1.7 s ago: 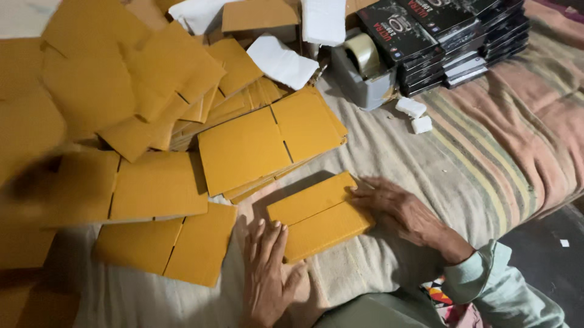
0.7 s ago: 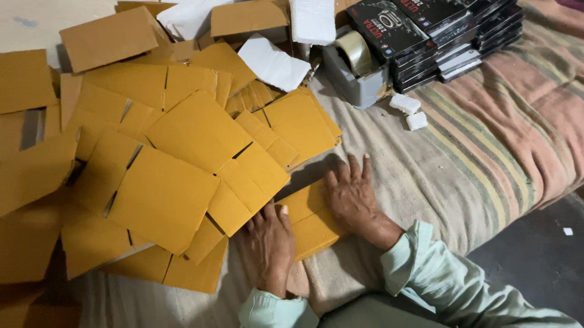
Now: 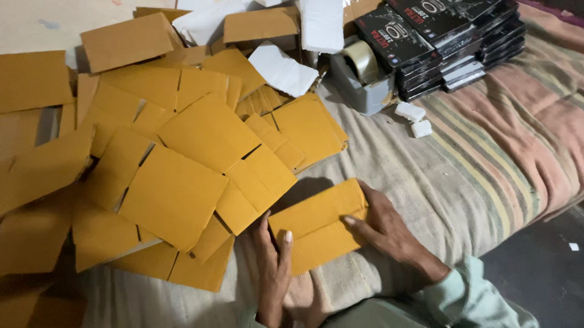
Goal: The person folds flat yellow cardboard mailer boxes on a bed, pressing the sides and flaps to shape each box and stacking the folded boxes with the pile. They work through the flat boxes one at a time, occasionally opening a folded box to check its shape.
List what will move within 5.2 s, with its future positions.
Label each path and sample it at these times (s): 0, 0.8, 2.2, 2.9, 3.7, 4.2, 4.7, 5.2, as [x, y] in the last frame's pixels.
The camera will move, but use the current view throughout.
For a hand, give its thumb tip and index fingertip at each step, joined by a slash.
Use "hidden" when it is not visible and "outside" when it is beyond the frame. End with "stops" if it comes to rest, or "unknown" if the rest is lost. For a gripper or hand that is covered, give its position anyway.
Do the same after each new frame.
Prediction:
yellow cardboard mailer box: hidden hidden [310, 233] [321, 231] [319, 241] [324, 237] [319, 245] [329, 240]
left hand: [287, 233]/[268, 212] [274, 244]/[279, 235] [232, 284]/[261, 264] [246, 251]/[257, 214] [258, 266]/[258, 223] [290, 248]/[283, 224] [289, 257]/[274, 232] [278, 254]/[282, 233]
right hand: [350, 219]/[357, 183] outside/[262, 292] [391, 217]/[363, 186] [386, 205]/[364, 181] [359, 236]/[344, 205] [359, 251]/[356, 211] [346, 230]/[361, 198] [298, 294]/[288, 237]

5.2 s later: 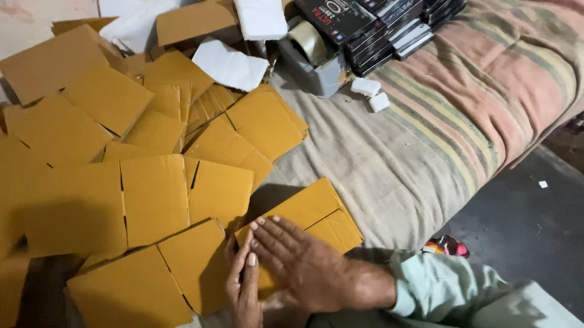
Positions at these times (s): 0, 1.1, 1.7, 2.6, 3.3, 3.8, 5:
yellow cardboard mailer box: [301, 232] [304, 237] [307, 230] [296, 236] [292, 239] [309, 239] [300, 202]
left hand: [253, 257]/[254, 234] [255, 255]/[249, 233] [291, 229]/[274, 209] [277, 234]/[259, 211] [278, 242]/[238, 224] [280, 277]/[249, 251] [297, 245]/[249, 222]
right hand: [276, 295]/[257, 240] [277, 255]/[277, 208] [292, 235]/[288, 196] [295, 231]/[284, 193] [305, 218]/[310, 171] [354, 229]/[349, 184] [368, 200]/[352, 158]

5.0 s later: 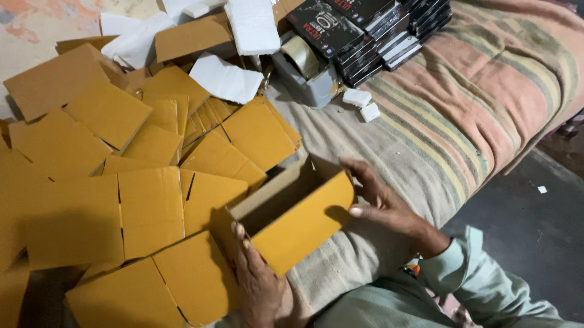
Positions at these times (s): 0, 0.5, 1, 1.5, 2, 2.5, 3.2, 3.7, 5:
yellow cardboard mailer box: [290, 214] [290, 226] [276, 222] [286, 214] [285, 217] [283, 223] [285, 221] [299, 218] [294, 213]
left hand: [288, 257]/[240, 234] [267, 268]/[244, 250] [263, 256]/[236, 233] [268, 248]/[247, 220] [266, 243]/[237, 228] [271, 236]/[247, 218] [256, 243]/[243, 222] [259, 241]/[250, 221] [297, 250]/[272, 216]
right hand: [354, 212]/[340, 170] [334, 209]/[336, 197] [314, 217]/[281, 184] [316, 179]/[306, 160] [309, 186]/[305, 168] [296, 209]/[301, 182] [301, 188]/[309, 166] [260, 217]/[273, 212] [305, 254]/[294, 206]

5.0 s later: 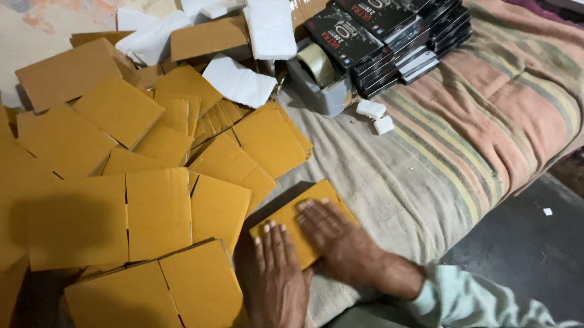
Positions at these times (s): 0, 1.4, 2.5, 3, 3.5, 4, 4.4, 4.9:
left hand: [302, 264]/[279, 228] [296, 260]/[262, 235] [280, 208]/[273, 211] [280, 208]/[274, 213] [281, 212]/[269, 202] [304, 269]/[277, 223] [298, 268]/[263, 224] [301, 259]/[266, 222]
right hand: [311, 270]/[303, 219] [313, 250]/[308, 207] [282, 209]/[294, 200] [280, 213]/[289, 201] [286, 202]/[300, 196] [300, 273]/[284, 221] [323, 258]/[308, 194] [321, 239]/[312, 193]

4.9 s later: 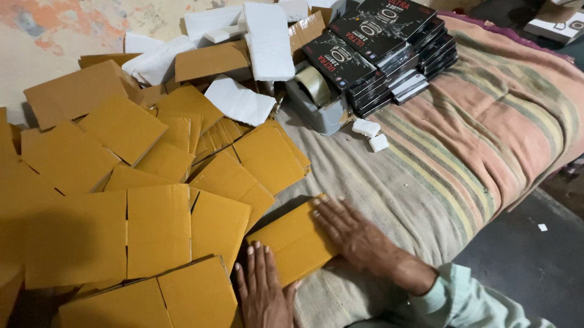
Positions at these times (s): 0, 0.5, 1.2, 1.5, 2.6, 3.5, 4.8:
yellow cardboard mailer box: [153, 299] [153, 299] [153, 299] [153, 299] outside [308, 240] [296, 270]
left hand: [300, 275]/[266, 239] [299, 267]/[268, 239] [276, 243]/[248, 227] [277, 256]/[249, 244] [254, 272]/[264, 260] [205, 315]/[233, 291] [229, 280]/[226, 243]
right hand: [320, 255]/[312, 209] [318, 265]/[312, 215] [309, 208]/[314, 198] [329, 228]/[337, 194] [215, 294]/[229, 277] [391, 195]/[384, 190] [332, 241]/[330, 206]

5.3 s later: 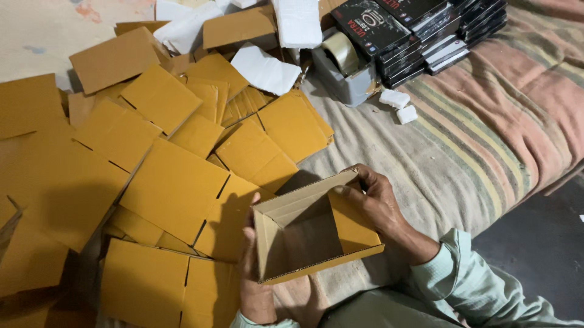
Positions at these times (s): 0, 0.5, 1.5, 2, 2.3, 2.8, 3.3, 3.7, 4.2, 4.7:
yellow cardboard mailer box: [316, 228] [321, 239] [322, 238] [328, 216] [316, 220] [333, 210] [331, 210] stops
left hand: [249, 229]/[256, 198] [276, 233]/[278, 221] [271, 244]/[265, 218] [273, 228]/[267, 203] [275, 230]/[271, 209] [291, 223]/[281, 199] [304, 197]/[298, 187] [307, 198]/[299, 198] [306, 198]/[297, 194] [312, 200]/[303, 189]
right hand: [339, 187]/[339, 185] [362, 192]/[344, 196] [370, 205]/[359, 180] [287, 247]/[283, 204] [317, 218]/[315, 182] [290, 242]/[277, 200] [320, 207]/[328, 201] [309, 205]/[315, 195] [321, 191]/[331, 182] [312, 207]/[314, 186]

